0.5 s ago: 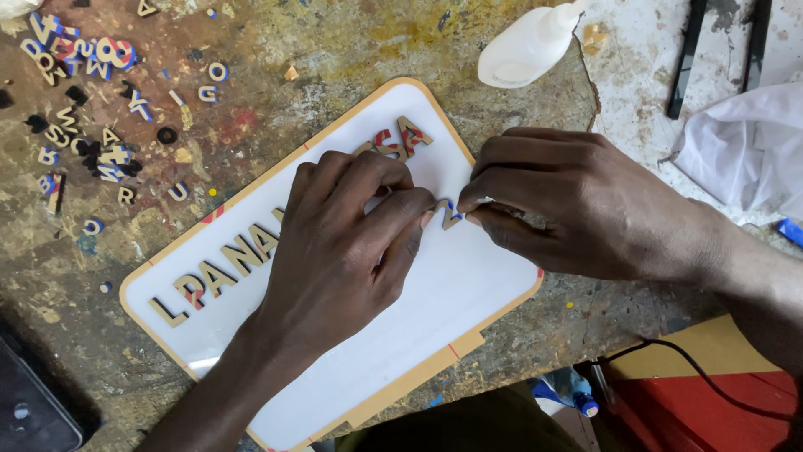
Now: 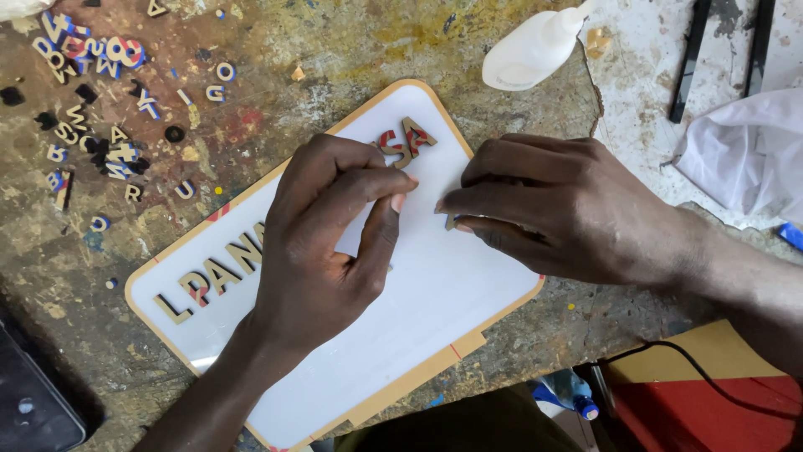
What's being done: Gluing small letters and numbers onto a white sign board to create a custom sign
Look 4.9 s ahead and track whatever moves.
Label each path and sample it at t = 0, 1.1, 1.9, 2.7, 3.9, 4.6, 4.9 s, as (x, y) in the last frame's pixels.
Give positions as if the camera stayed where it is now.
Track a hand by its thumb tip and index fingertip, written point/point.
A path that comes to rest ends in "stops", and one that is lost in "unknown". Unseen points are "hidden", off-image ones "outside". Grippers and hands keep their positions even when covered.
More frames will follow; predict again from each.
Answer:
white plastic glue bottle: (532, 50) (532, 50) (532, 50) (444, 113) (444, 183) (526, 34) (521, 46)
small wooden number 8: hidden hidden hidden hidden hidden (240, 162) (276, 203)
left hand: (384, 190)/(407, 187) (368, 193)/(382, 193) (44, 218)/(62, 166) (34, 221)/(66, 218) (133, 106)/(133, 39) (222, 166)/(249, 150) (280, 229)/(279, 180)
right hand: (463, 226)/(448, 208) (461, 224)/(430, 178) outside (412, 148)/(413, 127) (412, 222)/(396, 160) (493, 76)/(498, 7) (540, 91)/outside

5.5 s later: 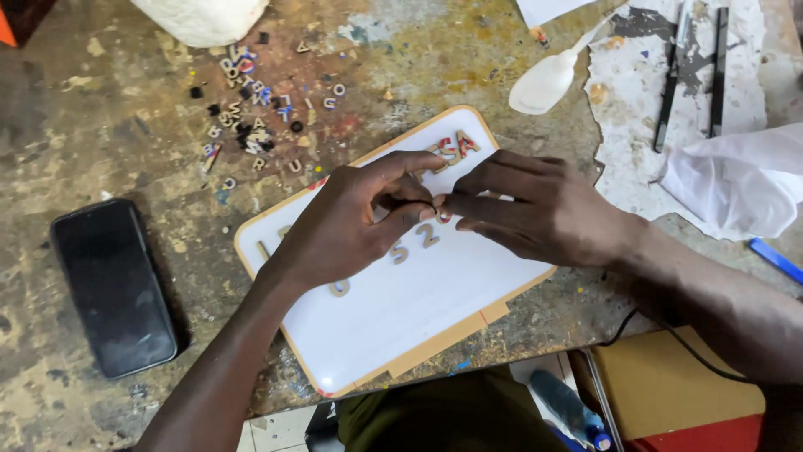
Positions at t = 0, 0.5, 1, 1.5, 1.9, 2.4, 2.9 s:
left hand: (425, 211)/(444, 161) (425, 194)/(440, 163) (430, 196)/(438, 183) (434, 200)/(442, 187) stops
right hand: (461, 229)/(448, 206) (487, 205)/(451, 199) (479, 207)/(456, 197) (464, 216)/(461, 203) stops

